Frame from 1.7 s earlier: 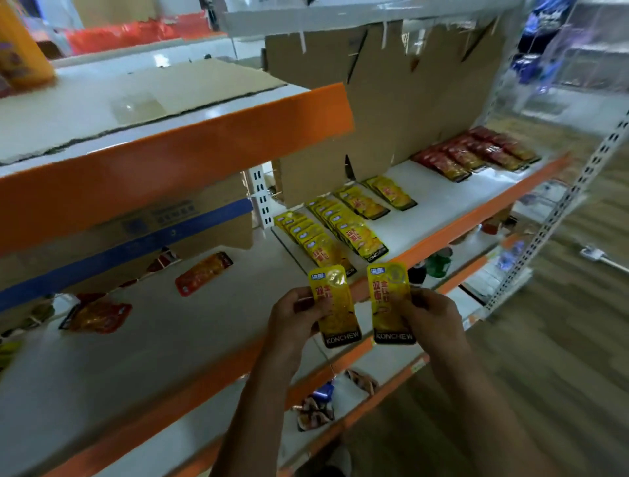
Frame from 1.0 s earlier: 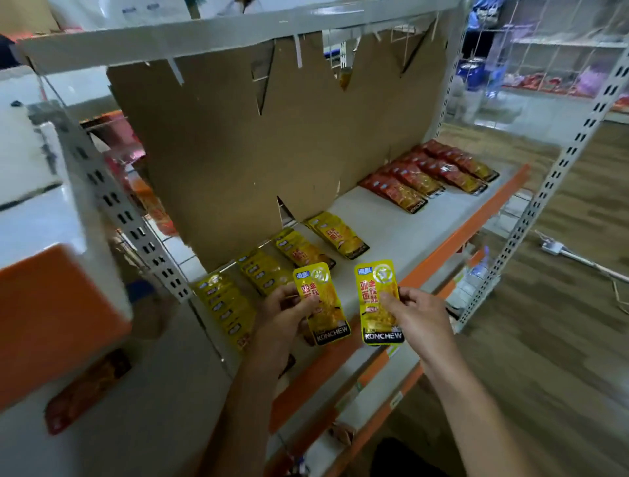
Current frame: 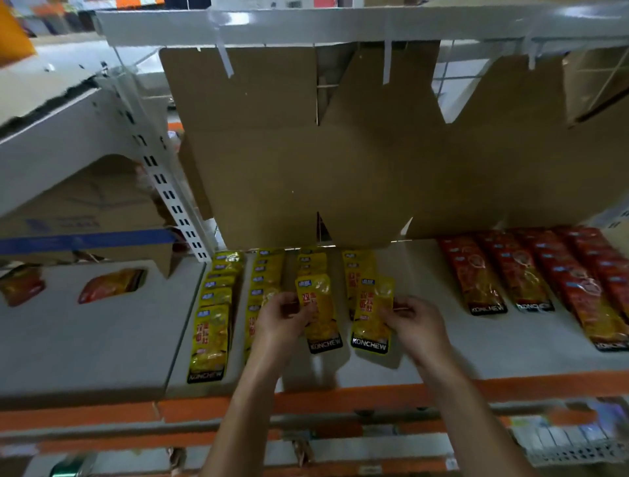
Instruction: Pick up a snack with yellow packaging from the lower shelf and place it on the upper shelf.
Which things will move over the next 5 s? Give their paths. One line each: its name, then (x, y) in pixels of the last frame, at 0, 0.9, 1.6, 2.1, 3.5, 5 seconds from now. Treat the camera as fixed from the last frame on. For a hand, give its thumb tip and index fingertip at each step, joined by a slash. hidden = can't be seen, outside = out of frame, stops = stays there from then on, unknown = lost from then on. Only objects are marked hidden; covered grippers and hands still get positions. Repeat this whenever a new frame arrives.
yellow snack packet: (318, 314) (318, 292) (322, 286) (322, 286) (315, 284) (252, 350)
yellow snack packet: (372, 314) (365, 296) (366, 295) (365, 295) (363, 293) (294, 355)
left hand: (315, 304)/(307, 297) (311, 290)/(304, 284) (337, 292)/(307, 284) (335, 287)/(296, 272) (328, 290)/(291, 264) outside/(2, 446)
right hand: (377, 306)/(381, 308) (373, 294)/(372, 292) (373, 289)/(377, 281) (356, 294)/(378, 274) (356, 295)/(378, 277) outside/(91, 430)

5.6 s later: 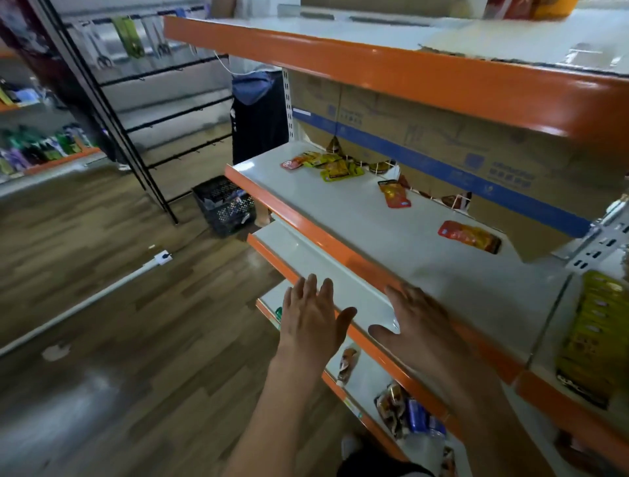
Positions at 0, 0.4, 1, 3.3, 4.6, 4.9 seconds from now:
yellow snack packet: hidden hidden hidden (304, 174) (348, 206) (388, 247)
yellow snack packet: hidden hidden hidden (323, 193) (374, 231) (424, 288)
left hand: (353, 305)/(328, 278) (318, 255)/(299, 236) (299, 203)/(288, 197) (302, 172)/(302, 171) (351, 203)/(355, 203) (389, 245)/(395, 243)
right hand: (368, 320)/(387, 277) (327, 259)/(342, 231) (308, 196)/(324, 202) (326, 186)/(327, 187) (370, 223)/(381, 224) (425, 280)/(437, 281)

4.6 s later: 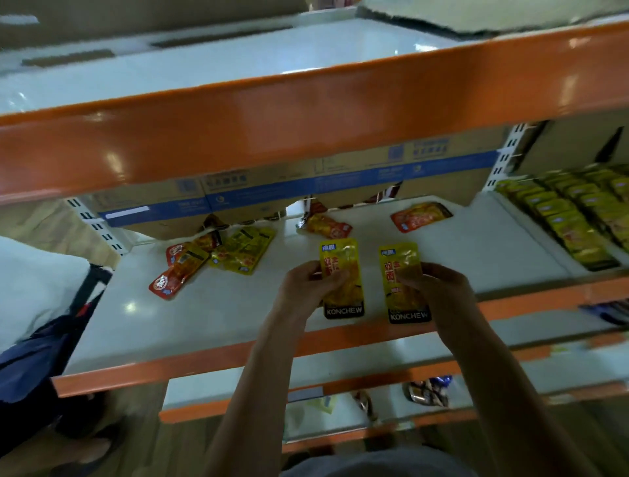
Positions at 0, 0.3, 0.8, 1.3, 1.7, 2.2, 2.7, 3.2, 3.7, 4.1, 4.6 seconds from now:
yellow snack packet: (341, 279) (436, 288) (615, 320) outside outside outside outside outside outside stops
yellow snack packet: (404, 283) (510, 296) outside outside outside outside outside outside outside stops
left hand: (346, 274)/(342, 270) (441, 285)/(440, 277) outside outside outside outside outside outside outside outside outside
right hand: (396, 278)/(398, 269) (513, 288)/(511, 279) outside outside outside outside outside outside outside outside outside

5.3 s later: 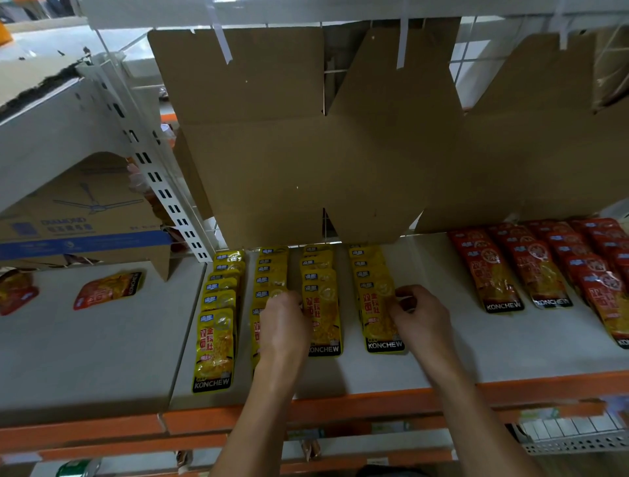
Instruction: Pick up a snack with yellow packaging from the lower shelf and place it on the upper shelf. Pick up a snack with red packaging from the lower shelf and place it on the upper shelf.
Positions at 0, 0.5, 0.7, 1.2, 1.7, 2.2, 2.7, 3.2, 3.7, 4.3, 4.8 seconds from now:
red snack packet: (16, 292) (16, 292) (16, 292) (16, 292) (16, 292) (16, 292) (16, 292) (16, 292) (16, 291) (30, 296) outside
red snack packet: (108, 289) (108, 289) (108, 289) (108, 289) (108, 289) (108, 289) (108, 289) (108, 289) (81, 320) (67, 339) (46, 351)
left hand: (297, 308)/(304, 304) (297, 298)/(298, 293) (286, 312)/(276, 310) (208, 381)/(188, 375) outside/(23, 456) outside outside outside outside/(7, 285) (12, 318)/(9, 285) outside
right hand: (391, 296)/(392, 292) (375, 299)/(383, 285) (342, 327)/(355, 299) (239, 408)/(248, 338) outside/(112, 414) outside outside/(27, 352) (67, 324)/(98, 283) (45, 330)/(78, 316) (38, 342)/(52, 337) (9, 343)/(24, 340)

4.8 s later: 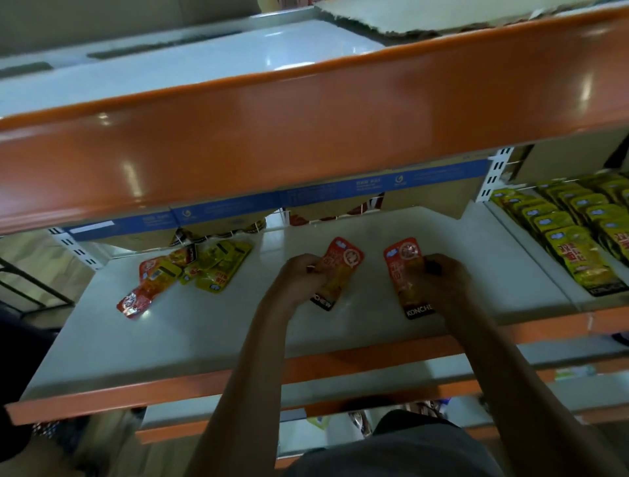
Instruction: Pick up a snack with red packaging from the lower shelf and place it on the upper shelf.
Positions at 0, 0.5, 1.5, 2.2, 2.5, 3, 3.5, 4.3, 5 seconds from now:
red snack packet: (336, 272) (413, 290) outside outside outside outside outside outside outside
red snack packet: (409, 277) (499, 296) outside outside outside outside outside outside outside
left hand: (333, 269)/(330, 264) (414, 287)/(412, 280) outside outside outside outside outside outside outside
right hand: (406, 263)/(409, 262) (506, 281)/(506, 278) outside outside outside outside outside outside outside

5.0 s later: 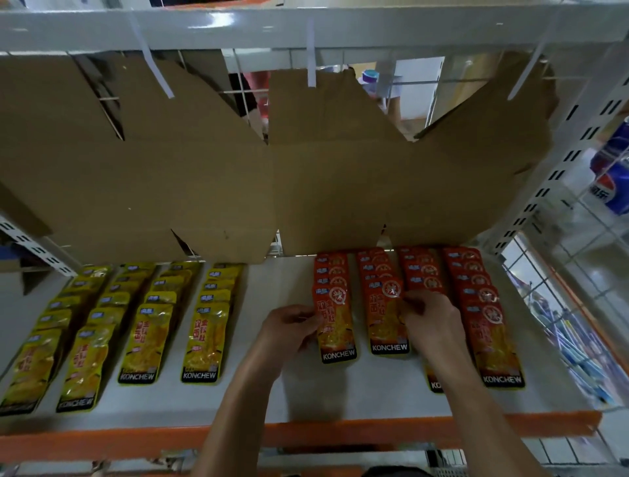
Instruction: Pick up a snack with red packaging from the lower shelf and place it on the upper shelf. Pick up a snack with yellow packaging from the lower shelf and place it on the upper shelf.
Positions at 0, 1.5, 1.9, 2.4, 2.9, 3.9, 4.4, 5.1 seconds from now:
left hand: (321, 314)/(323, 313) (321, 316)/(314, 310) (314, 307)/(311, 307) (278, 344)/(265, 335) (155, 432)/(114, 406) outside outside outside
right hand: (406, 300)/(402, 289) (400, 295)/(403, 306) (399, 294)/(404, 303) (319, 360)/(329, 320) (193, 446)/(190, 367) outside outside outside

